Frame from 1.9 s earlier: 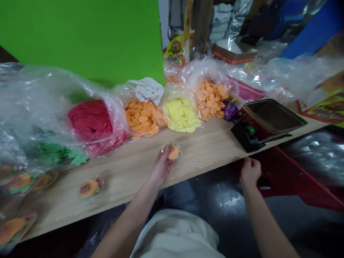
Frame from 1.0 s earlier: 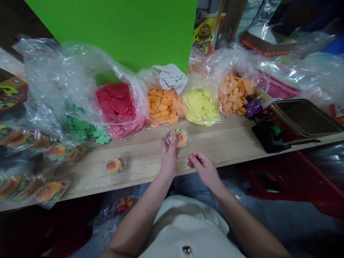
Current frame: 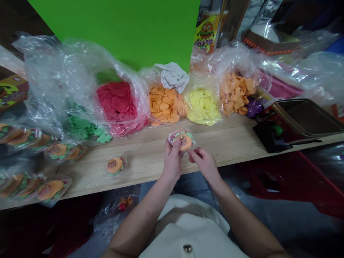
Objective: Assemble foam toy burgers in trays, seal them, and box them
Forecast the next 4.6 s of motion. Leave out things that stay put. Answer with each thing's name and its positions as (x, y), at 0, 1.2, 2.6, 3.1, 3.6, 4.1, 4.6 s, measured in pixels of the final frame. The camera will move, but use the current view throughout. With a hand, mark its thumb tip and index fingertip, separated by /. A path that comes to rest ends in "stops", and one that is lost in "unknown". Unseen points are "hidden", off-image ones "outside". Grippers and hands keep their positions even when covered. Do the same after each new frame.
open cardboard display box: (12, 92) (12, 92) outside (174, 150) (169, 135) stops
toy burger in clear tray: (183, 141) (134, 163) (111, 170) stops
toy burger in clear tray: (57, 150) (57, 150) (57, 150) (57, 150) (59, 151) (144, 147) (173, 129)
left hand: (179, 140)/(178, 135) (113, 167)/(111, 161) outside (166, 203)/(167, 197) (70, 152)/(47, 145) (100, 169)/(94, 151) (83, 155)/(69, 153)
right hand: (190, 151)/(191, 156) (144, 174)/(144, 176) unknown

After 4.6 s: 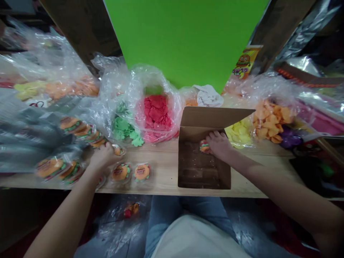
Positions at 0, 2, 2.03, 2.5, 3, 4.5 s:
toy burger in clear tray: (142, 172) (142, 172) (142, 172) (142, 172) (142, 172) (209, 164)
toy burger in clear tray: (121, 173) (121, 173) (121, 173) (121, 173) (121, 173) (159, 168)
toy burger in clear tray: (117, 150) (187, 146) (186, 146) (189, 144) stops
toy burger in clear tray: (70, 124) (43, 110) (61, 115) (206, 149) (208, 156) hidden
toy burger in clear tray: (82, 130) hidden hidden hidden hidden (188, 158)
left hand: (122, 155)/(112, 150) (82, 117)/(45, 95) (96, 124)/(56, 97) (112, 131)/(100, 116) unknown
right hand: (206, 149)/(208, 141) (189, 149)/(184, 140) (187, 149)/(183, 139) (203, 152)/(204, 143) (214, 157)/(213, 149) (212, 175)/(205, 154)

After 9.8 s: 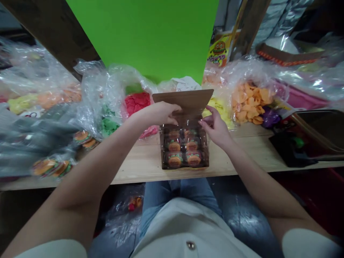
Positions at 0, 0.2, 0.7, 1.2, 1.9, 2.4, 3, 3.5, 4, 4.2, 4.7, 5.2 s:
open cardboard display box: (184, 135) (184, 135) (184, 135) (184, 135) (184, 135) (184, 135) (159, 140) stops
clear plastic divider sheet: (184, 128) (185, 133) (184, 143) (181, 144) (161, 152) stops
left hand: (179, 124)/(184, 110) (177, 129)/(176, 110) (175, 154)/(172, 140) (171, 151)/(171, 142) (162, 160)/(163, 146) (163, 164)/(167, 151) (147, 175)/(141, 157) (148, 174)/(140, 156) (151, 175)/(148, 155) (150, 176)/(148, 155) stops
right hand: (200, 123)/(207, 107) (202, 124)/(208, 112) (198, 123)/(201, 116) (191, 125)/(197, 115) (191, 160)/(183, 149) (191, 164)/(183, 149) (174, 170)/(169, 149) (179, 165)/(175, 148) (167, 152)/(165, 139) (153, 140)/(154, 129) (140, 143)/(139, 133) (164, 155)/(163, 141)

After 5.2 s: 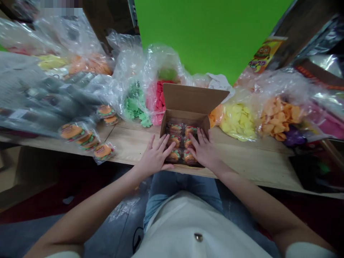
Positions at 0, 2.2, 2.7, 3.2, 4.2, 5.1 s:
toy burger in clear tray: (105, 111) (97, 111) (192, 121) (193, 119) (194, 122) (194, 122)
toy burger in clear tray: (111, 120) hidden hidden (118, 116) (176, 121) (176, 121)
left hand: (175, 167)/(176, 143) (69, 113)/(67, 108) (124, 111)/(123, 108) (124, 120)/(118, 113) (188, 171)/(189, 148) (168, 170)/(175, 159)
right hand: (190, 148)/(191, 134) (99, 118)/(92, 104) (193, 128)/(186, 116) (195, 129)/(188, 117) (196, 128)/(187, 118) (191, 159)/(187, 146)

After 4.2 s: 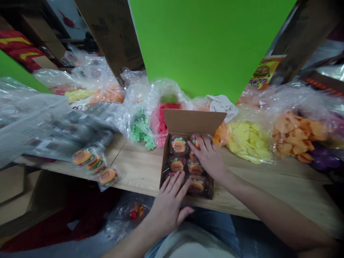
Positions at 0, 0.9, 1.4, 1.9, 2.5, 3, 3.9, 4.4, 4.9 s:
toy burger in clear tray: (108, 176) (108, 176) (108, 176) (108, 176) (108, 176) (108, 176) (135, 161) (158, 148) (198, 161)
toy burger in clear tray: (83, 157) (83, 157) (83, 157) (86, 162) (216, 160) (199, 183) stops
toy burger in clear tray: (94, 163) (94, 163) (94, 163) (69, 164) (179, 158) (175, 179) stops
toy burger in clear tray: (99, 168) (99, 168) (99, 168) (99, 168) (99, 168) (99, 168) (99, 168) (97, 168) (128, 154)
left hand: (191, 207)/(191, 178) (170, 202)/(178, 189) (61, 174)/(71, 172) (63, 163)/(77, 152) (181, 162)/(176, 151) (173, 185)/(177, 169) (102, 183)/(104, 184) (99, 177)/(94, 166) (134, 163)/(123, 142)
right hand: (199, 154)/(189, 144) (196, 189)/(190, 174) (101, 157)/(108, 151) (73, 170)/(94, 146) (219, 158)/(226, 147) (198, 189)/(205, 174) unknown

